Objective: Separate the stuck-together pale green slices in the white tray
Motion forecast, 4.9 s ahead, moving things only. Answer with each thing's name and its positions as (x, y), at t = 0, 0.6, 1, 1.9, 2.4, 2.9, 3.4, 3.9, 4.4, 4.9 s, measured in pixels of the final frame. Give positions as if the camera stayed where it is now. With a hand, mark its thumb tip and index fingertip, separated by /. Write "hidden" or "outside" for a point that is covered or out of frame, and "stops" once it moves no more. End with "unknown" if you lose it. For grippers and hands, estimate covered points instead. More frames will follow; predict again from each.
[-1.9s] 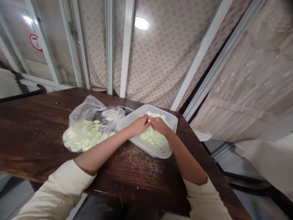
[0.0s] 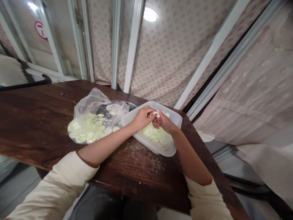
left hand: (156, 114)/(158, 115) (155, 113)/(157, 112) (156, 114)/(154, 117) (155, 112)/(153, 111) (154, 114)/(154, 116) stops
right hand: (158, 109)/(155, 120) (154, 114)/(157, 121) (151, 117)/(156, 124) (157, 111)/(156, 115) (155, 113)/(157, 117) (159, 110)/(159, 116) (155, 111)/(156, 116) (159, 110)/(160, 118) stops

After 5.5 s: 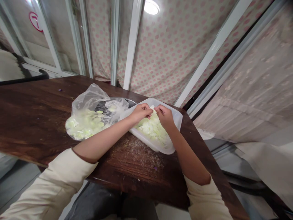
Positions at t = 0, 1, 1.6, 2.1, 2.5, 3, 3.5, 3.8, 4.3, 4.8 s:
stack of pale green slices: (152, 110) (149, 109) (151, 113) (150, 116) (152, 109) (152, 110) (149, 111) (151, 110) (153, 114) (153, 112)
left hand: (153, 111)/(149, 112) (154, 108)/(148, 107) (152, 108)/(152, 111) (153, 107)/(152, 113) (149, 106)/(149, 105) (152, 108)/(154, 105) (148, 109)/(150, 108) (153, 104)/(155, 100) (157, 111)/(153, 115) (155, 110)/(153, 114)
right hand: (156, 108)/(158, 114) (160, 108)/(161, 113) (154, 110)/(156, 115) (150, 114)/(153, 118) (155, 108)/(152, 117) (150, 113)/(150, 118) (157, 111)/(158, 115) (154, 109)/(152, 113) (155, 109)/(156, 117) (155, 108)/(155, 113)

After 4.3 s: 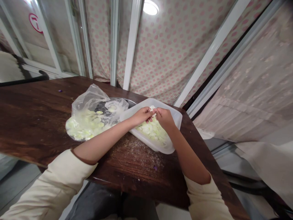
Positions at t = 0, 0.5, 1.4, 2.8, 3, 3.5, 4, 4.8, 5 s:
right hand: (154, 109)/(156, 117) (155, 108)/(155, 113) (154, 110)/(156, 116) (159, 107)/(159, 112) (161, 107)/(160, 111) (156, 109)/(158, 115) (153, 110)/(155, 117) (155, 109)/(156, 114) (155, 109)/(157, 114)

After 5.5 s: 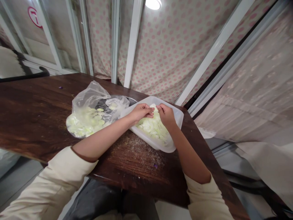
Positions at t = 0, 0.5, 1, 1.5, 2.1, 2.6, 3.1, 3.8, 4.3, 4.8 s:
left hand: (154, 108)/(150, 110) (152, 110)/(151, 109) (153, 109)/(150, 113) (150, 110)/(151, 115) (156, 114)/(156, 117) (154, 108)/(152, 113) (150, 109)/(150, 108) (158, 114)/(156, 107) (158, 113)/(156, 115) (158, 109)/(157, 113)
right hand: (159, 106)/(161, 113) (157, 108)/(159, 109) (154, 111)/(155, 110) (161, 107)/(158, 110) (157, 106)/(155, 113) (154, 108)/(153, 114) (157, 108)/(157, 111) (155, 110)/(155, 112) (156, 108)/(158, 113) (156, 107)/(156, 116)

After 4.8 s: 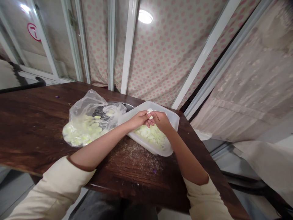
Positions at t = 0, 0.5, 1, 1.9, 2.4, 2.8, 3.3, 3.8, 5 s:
left hand: (153, 114)/(153, 118) (152, 116)/(152, 119) (151, 117)/(150, 118) (148, 118)/(149, 118) (148, 114)/(147, 117) (147, 115)/(146, 120) (150, 113)/(147, 118) (151, 114)/(148, 120) (151, 117)/(151, 118)

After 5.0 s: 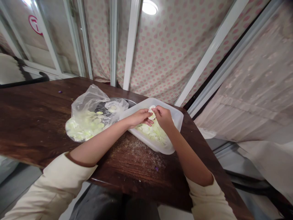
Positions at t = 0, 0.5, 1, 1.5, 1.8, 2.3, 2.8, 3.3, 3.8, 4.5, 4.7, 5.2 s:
stack of pale green slices: (152, 115) (149, 115) (148, 116) (150, 115) (148, 114) (148, 115) (148, 115) (152, 114) (151, 116) (152, 115) (151, 115) (146, 119)
left hand: (154, 113)/(154, 115) (150, 110)/(151, 116) (153, 110)/(151, 116) (151, 109)/(151, 114) (151, 109)/(150, 113) (149, 110)/(150, 114) (151, 109)/(148, 110) (152, 111)/(152, 114) (153, 114)/(150, 116) (153, 112)/(152, 117) (152, 112)/(152, 116) (150, 117)/(148, 116)
right hand: (154, 108)/(156, 115) (154, 108)/(158, 116) (155, 107)/(153, 113) (154, 109)/(158, 109) (153, 111)/(158, 108) (153, 109)/(152, 113) (153, 110)/(154, 113) (152, 109)/(155, 114) (156, 109)/(157, 113) (152, 110)/(155, 115) (156, 108)/(158, 114) (155, 107)/(160, 115)

